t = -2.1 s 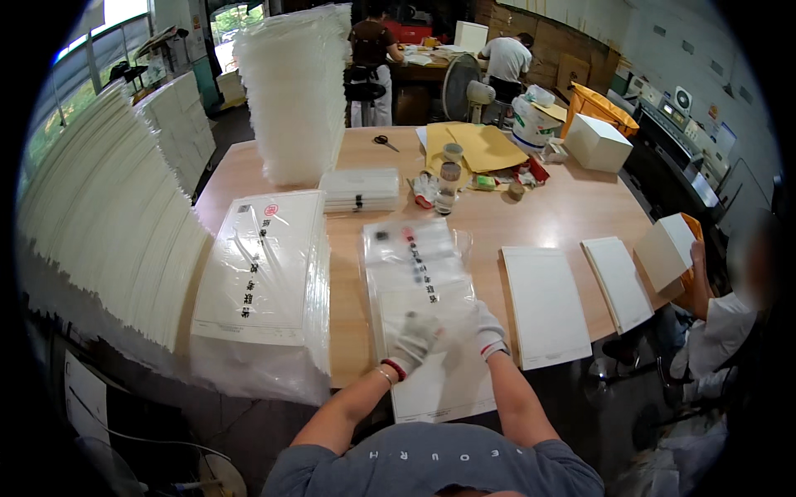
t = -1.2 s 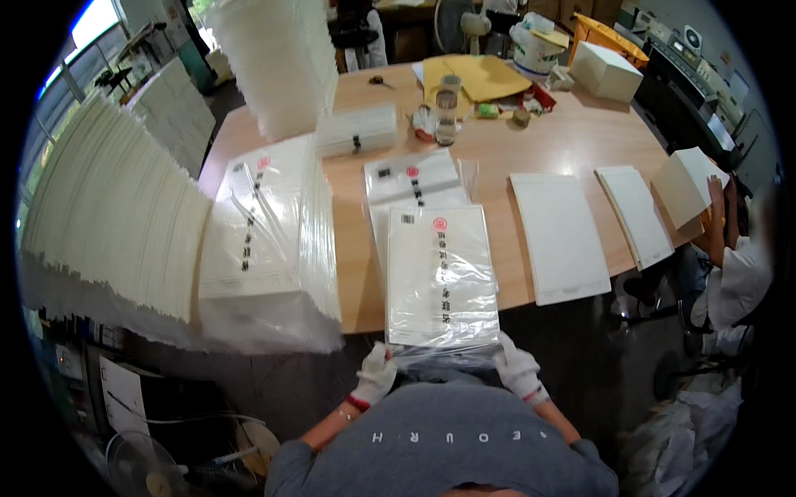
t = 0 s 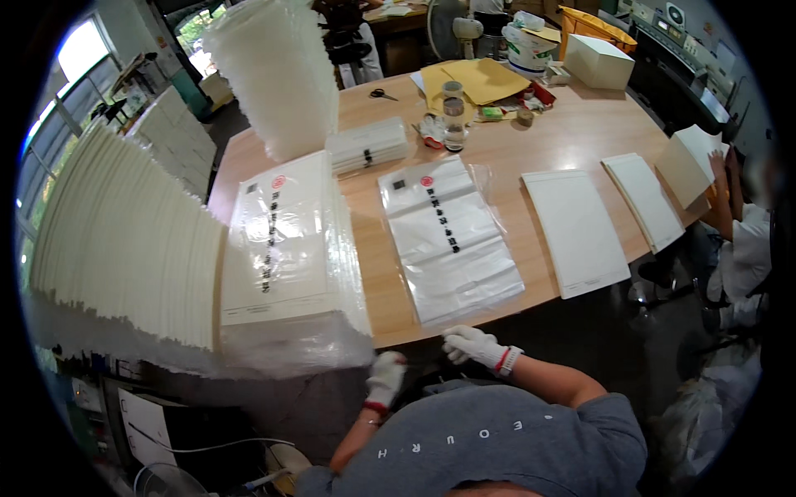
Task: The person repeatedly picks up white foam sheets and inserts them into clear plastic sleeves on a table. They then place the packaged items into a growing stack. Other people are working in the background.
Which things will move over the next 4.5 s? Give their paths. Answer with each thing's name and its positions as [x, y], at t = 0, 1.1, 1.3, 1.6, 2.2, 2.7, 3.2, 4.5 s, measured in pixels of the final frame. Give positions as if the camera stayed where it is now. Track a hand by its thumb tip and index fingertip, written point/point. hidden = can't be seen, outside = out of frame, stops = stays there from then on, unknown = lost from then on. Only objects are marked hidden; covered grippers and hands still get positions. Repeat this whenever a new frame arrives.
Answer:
white sheet: [576, 231] [576, 231] [576, 231] [576, 231] [583, 226] [545, 293] [553, 287] [475, 297]
clear printed plastic sleeve: [448, 240] [450, 227] [455, 228] [452, 228] [454, 241] [454, 241] [451, 236] [472, 280]
left hand: [396, 362]/[398, 358] [447, 229]/[445, 234] [467, 229]/[464, 226] [462, 251]/[453, 226] [526, 322]/[531, 318] [521, 337]/[519, 311] [459, 245]/[451, 225] [436, 340]/[429, 331]
right hand: [448, 339]/[444, 337] [480, 261]/[482, 249] [455, 254]/[452, 242] [536, 294]/[537, 275] [572, 277]/[583, 254] [563, 309]/[552, 303] [553, 320]/[554, 317] [524, 326]/[530, 303]

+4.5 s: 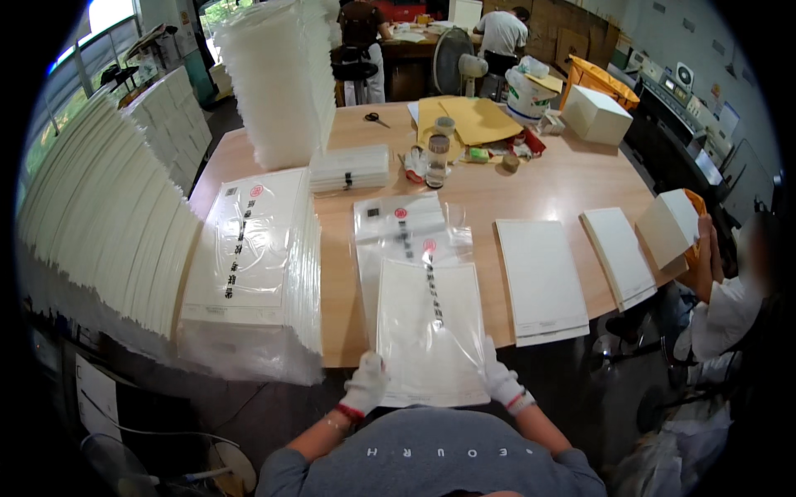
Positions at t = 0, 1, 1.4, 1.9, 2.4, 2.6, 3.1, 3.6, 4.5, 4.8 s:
white sheet: [430, 333] [264, 223] [247, 238] stops
clear printed plastic sleeve: [430, 317] [263, 231] [247, 243] stops
white sheet: [542, 278] [542, 278] [542, 278] [542, 278] [542, 278] [542, 278] [546, 276] [547, 289] [471, 328] [439, 320]
clear printed plastic sleeve: [404, 242] [404, 242] [404, 242] [413, 271] [414, 271] [415, 266] [423, 265] [422, 273] [412, 271] [421, 261]
left hand: [385, 369]/[380, 359] [203, 326]/[220, 328] [276, 366]/[277, 360] [425, 331]/[426, 327] [400, 283]/[399, 290] [408, 268]/[408, 272] [413, 275]/[413, 252] [489, 348]/[494, 346] [429, 286]/[417, 258] [456, 317]/[462, 295]
right hand: [475, 369]/[485, 347] [334, 330]/[327, 334] [356, 372]/[351, 368] [461, 376]/[457, 371] [436, 315]/[442, 310] [422, 304]/[425, 289] [503, 332]/[515, 312] [518, 335]/[522, 336] [487, 371]/[486, 362] [466, 322]/[476, 306]

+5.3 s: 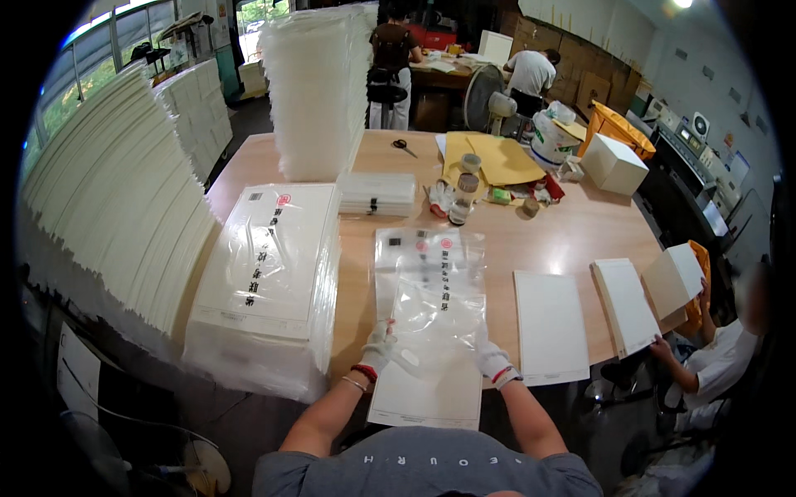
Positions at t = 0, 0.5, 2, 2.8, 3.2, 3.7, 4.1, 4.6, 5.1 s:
white sheet: [429, 354] [428, 372] [267, 256] stops
clear printed plastic sleeve: [435, 298] [428, 366] [267, 261] stops
white sheet: [551, 326] [551, 326] [551, 326] [551, 326] [551, 326] [559, 331] [540, 374] [522, 370] [471, 362]
clear printed plastic sleeve: [408, 273] [408, 273] [408, 273] [439, 299] [440, 294] [433, 304] [432, 308] [432, 308] [436, 322]
left hand: [392, 335]/[391, 329] [380, 429]/[380, 421] [392, 403]/[394, 396] [437, 292]/[437, 287] [470, 295]/[466, 286] [450, 352]/[451, 337] [494, 393]/[497, 393] [482, 435]/[495, 399] [490, 358]/[495, 341]
right hand: [478, 352]/[485, 327] [467, 441]/[468, 418] [433, 410]/[428, 404] [441, 313]/[439, 310] [444, 324]/[449, 316] [526, 386]/[527, 370] [509, 404]/[512, 390] [499, 395]/[503, 390] [480, 380]/[486, 369]

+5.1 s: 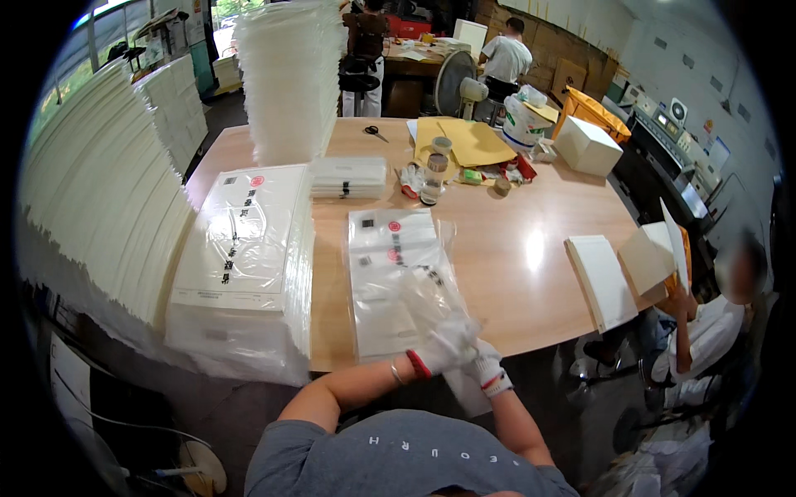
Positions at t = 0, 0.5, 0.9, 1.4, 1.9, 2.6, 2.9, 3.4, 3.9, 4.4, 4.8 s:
white sheet: [445, 335] [418, 331] [409, 344] [422, 354] [420, 331] [238, 236] stops
clear printed plastic sleeve: [408, 298] [407, 273] [403, 275] [419, 345] [416, 336] [239, 242] stops
left hand: [464, 331]/[467, 313] [380, 303]/[379, 287] [366, 318]/[362, 313] [376, 393]/[368, 388] [369, 406]/[369, 405] [170, 318]/[171, 312] [174, 325]/[169, 309] [177, 347]/[181, 346] [309, 387]/[303, 384] [373, 395]/[366, 394] [395, 392]/[387, 391]
right hand: [457, 356]/[463, 344] [457, 298]/[463, 287] [453, 317]/[456, 317] [464, 395]/[471, 395] [471, 424]/[476, 421] [276, 335]/[274, 340] [331, 184]/[329, 177] [316, 183]/[311, 171] [536, 283]/[524, 285] [620, 269]/[627, 269] [607, 273]/[611, 279]

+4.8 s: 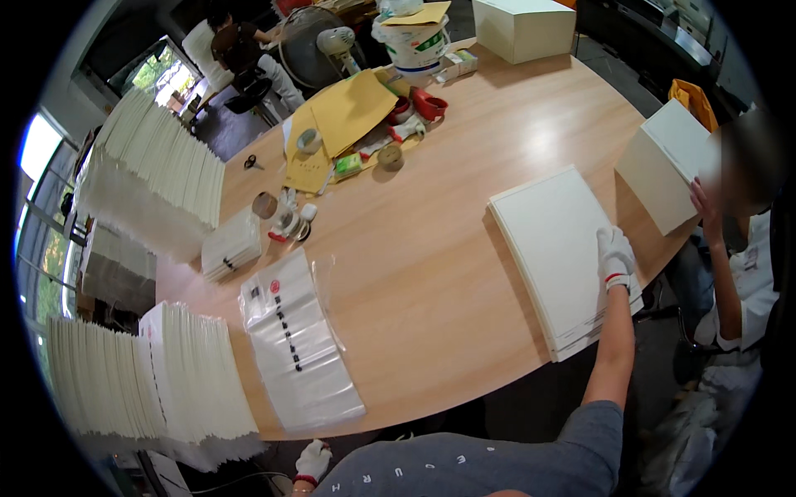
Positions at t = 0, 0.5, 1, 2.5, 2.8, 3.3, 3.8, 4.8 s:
stack of white sheets: [562, 261] [459, 320] [430, 343] [437, 344] stops
white sheet: hidden hidden hidden [426, 346] [426, 346] [426, 346] [442, 343] [338, 423]
clear printed plastic sleeve: [298, 342] [298, 342] [298, 342] [291, 353] [289, 360] [259, 370] [268, 381] [264, 374]
left hand: [328, 451]/[325, 449] [303, 434]/[301, 429] unknown
right hand: [602, 231]/[613, 231] [498, 296]/[524, 293] [461, 372]/[486, 350] [343, 442]/[346, 436] [321, 391]/[334, 383] [315, 400]/[313, 394] [438, 404]/[442, 398] [368, 469]/[362, 460]

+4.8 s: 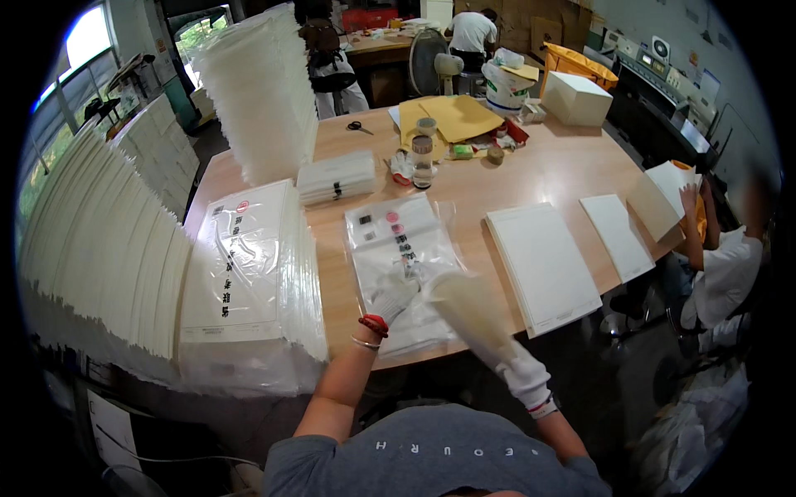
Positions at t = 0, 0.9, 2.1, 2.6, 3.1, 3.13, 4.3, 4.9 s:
white sheet: [475, 321] [430, 331] [239, 248] [238, 259] stops
clear printed plastic sleeve: [404, 271] [423, 279] [239, 254] [237, 264] stops
clear printed plastic sleeve: hidden [385, 259] [385, 259] [385, 259] [421, 249] [421, 247] [389, 239] [431, 243]
left hand: [427, 288]/[415, 263] [386, 323]/[379, 319] [183, 355]/[191, 350] [373, 381]/[373, 377] [427, 330]/[424, 325] [425, 328]/[422, 324] [409, 293]/[409, 298] [423, 280]/[422, 254]
right hand: [503, 364]/[502, 351] [473, 322]/[466, 308] [312, 336]/[304, 335] [423, 364]/[419, 362] [466, 352]/[461, 352] [461, 349]/[456, 350] [435, 307]/[440, 303] [469, 333]/[461, 320]

